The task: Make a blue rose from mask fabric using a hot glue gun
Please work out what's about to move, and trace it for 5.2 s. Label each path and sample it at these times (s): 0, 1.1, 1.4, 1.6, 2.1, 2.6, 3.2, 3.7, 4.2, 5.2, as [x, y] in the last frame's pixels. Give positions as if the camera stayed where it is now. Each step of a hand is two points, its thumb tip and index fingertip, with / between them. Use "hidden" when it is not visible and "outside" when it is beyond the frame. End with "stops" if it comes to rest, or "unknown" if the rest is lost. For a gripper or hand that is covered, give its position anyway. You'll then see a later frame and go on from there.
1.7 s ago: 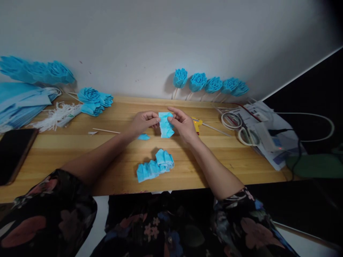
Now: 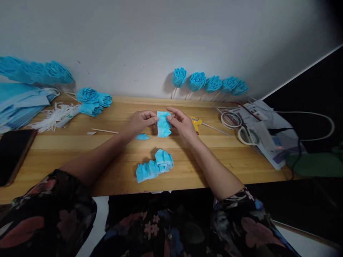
short pleated blue fabric strip: [164, 124] [164, 122] [166, 122] [166, 122] [163, 119] [163, 120] [164, 113] [161, 111] stops
right hand: [166, 116]/[165, 109] [169, 112]/[167, 107] [165, 118]/[165, 107] [165, 118]/[166, 107] [169, 112]/[168, 105] [165, 118]/[164, 107] [164, 118]/[165, 107] [170, 112]/[168, 103] [165, 116]/[164, 107] [163, 118]/[163, 105]

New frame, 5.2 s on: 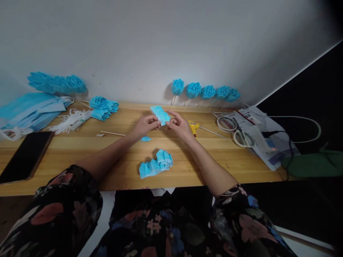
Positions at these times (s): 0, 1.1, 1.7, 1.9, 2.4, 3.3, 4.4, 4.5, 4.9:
short pleated blue fabric strip: [161, 115] [164, 117] [159, 119] [157, 120] [157, 118] [153, 119] stops
long pleated blue fabric strip: [150, 169] [150, 169] [150, 169] [150, 169] [150, 169] [162, 150] [138, 152] stops
blue and white fabric petal: [165, 159] [165, 159] [165, 159] [165, 159] [166, 160] [178, 155] [174, 145] [168, 145] [162, 138]
left hand: [164, 123]/[158, 124] [164, 124]/[159, 128] [162, 122]/[158, 126] [161, 122]/[158, 126] [160, 121]/[157, 125] [170, 161]/[178, 143] [136, 154]/[143, 137] [132, 145]/[137, 131] [158, 138]/[158, 146]
right hand: [164, 122]/[164, 111] [166, 120]/[168, 108] [175, 113]/[172, 107] [166, 118]/[161, 112] [162, 170]/[151, 160] [169, 155]/[169, 151] [177, 144]/[176, 143] [173, 145]/[170, 143] [170, 142]/[161, 139]

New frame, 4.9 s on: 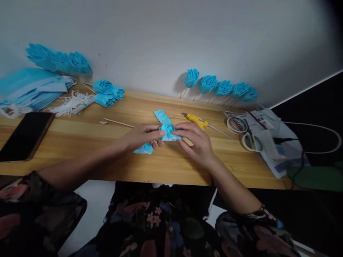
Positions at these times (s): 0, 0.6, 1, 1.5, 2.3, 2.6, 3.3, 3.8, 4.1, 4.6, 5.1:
blue and white fabric petal: [169, 133] [172, 123] [171, 126] [169, 125] [166, 121] [167, 123] [169, 129] [172, 122] [167, 120] stops
cupped blue fabric petal: hidden hidden hidden hidden [180, 142] [180, 142] [180, 142] [190, 141] [196, 135] [198, 137] [199, 140]
left hand: [166, 133]/[164, 140] [167, 122]/[169, 122] [168, 117]/[169, 119] [162, 122]/[162, 126] [160, 117]/[158, 120] [162, 119]/[158, 122] [170, 129]/[164, 133] [165, 121]/[159, 125] [161, 117]/[156, 119] [162, 120]/[158, 123] [159, 116]/[154, 119]
right hand: [178, 138]/[169, 134] [179, 120]/[176, 118] [175, 122]/[171, 121] [175, 127]/[172, 131] [172, 136]/[170, 131] [171, 134]/[172, 137] [169, 131]/[170, 132] [186, 125]/[185, 128] [203, 117]/[196, 123] [171, 137]/[169, 139] [198, 128]/[192, 132]

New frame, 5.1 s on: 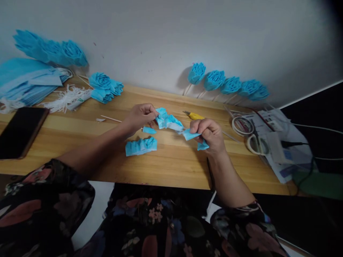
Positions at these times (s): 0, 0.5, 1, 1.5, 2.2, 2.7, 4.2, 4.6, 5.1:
blue and white fabric petal: [168, 122] [168, 127] [172, 124] [170, 122] [166, 114] [173, 125] [173, 141] [180, 131] [166, 119]
cupped blue fabric petal: [203, 146] [192, 147] [199, 147] [198, 148] [196, 145] [194, 144] [194, 152] [197, 144] [199, 156]
small folded blue fabric petal: [190, 134] [177, 137] [187, 137] [185, 139] [189, 145] [188, 141] hidden hidden [184, 143]
left hand: [160, 115]/[155, 118] [170, 127]/[168, 116] [164, 126]/[163, 126] [158, 119]/[160, 120] [158, 110]/[154, 110] [168, 126]/[166, 121] [176, 127]/[171, 126] [180, 131]/[177, 130] [167, 113]/[159, 119]
right hand: [202, 131]/[195, 135] [185, 133]/[183, 135] [195, 132]/[192, 135] [196, 135]/[194, 139] [192, 123]/[180, 117] [180, 126]/[180, 131] [180, 142]/[183, 144] [183, 127]/[184, 134] [187, 135]/[180, 147]

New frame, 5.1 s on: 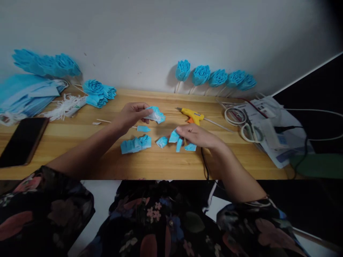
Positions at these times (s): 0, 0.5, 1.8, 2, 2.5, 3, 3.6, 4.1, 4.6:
blue and white fabric petal: [156, 116] [165, 124] [148, 148] [158, 139] [159, 149] [158, 119] [164, 113] [167, 109] [169, 111]
cupped blue fabric petal: [191, 148] [186, 157] stops
small folded blue fabric petal: [174, 136] [175, 143] [171, 151] stops
left hand: [156, 110]/[150, 117] [169, 119]/[165, 125] [153, 145]/[154, 151] [161, 134]/[162, 139] [162, 146]/[165, 149] [158, 115]/[156, 121] [161, 115]/[158, 111] [166, 107]/[158, 111] [170, 108]/[161, 116]
right hand: [175, 128]/[173, 141] [166, 135]/[169, 131] [168, 147]/[164, 141] [170, 135]/[164, 136] [175, 130]/[176, 136] [159, 122]/[158, 108] [166, 114]/[163, 104] [175, 107]/[172, 100] [170, 111]/[167, 105]

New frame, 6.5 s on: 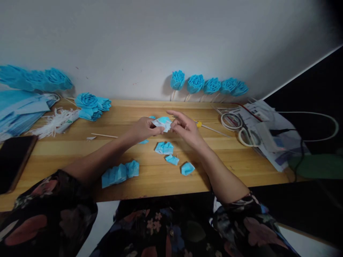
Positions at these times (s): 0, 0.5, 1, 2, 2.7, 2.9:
blue and white fabric petal: [163, 124] [162, 125] [166, 131] [166, 127] [162, 119] [162, 119]
left hand: [163, 130]/[159, 133] [161, 131]/[152, 135] [165, 138]/[158, 143] [165, 133]/[157, 137] [165, 124]/[160, 134] [166, 131]/[157, 135]
right hand: [171, 125]/[165, 112] [171, 125]/[163, 116] [163, 124]/[167, 128] [168, 121]/[166, 122] [165, 123]/[163, 117] [166, 123]/[163, 116]

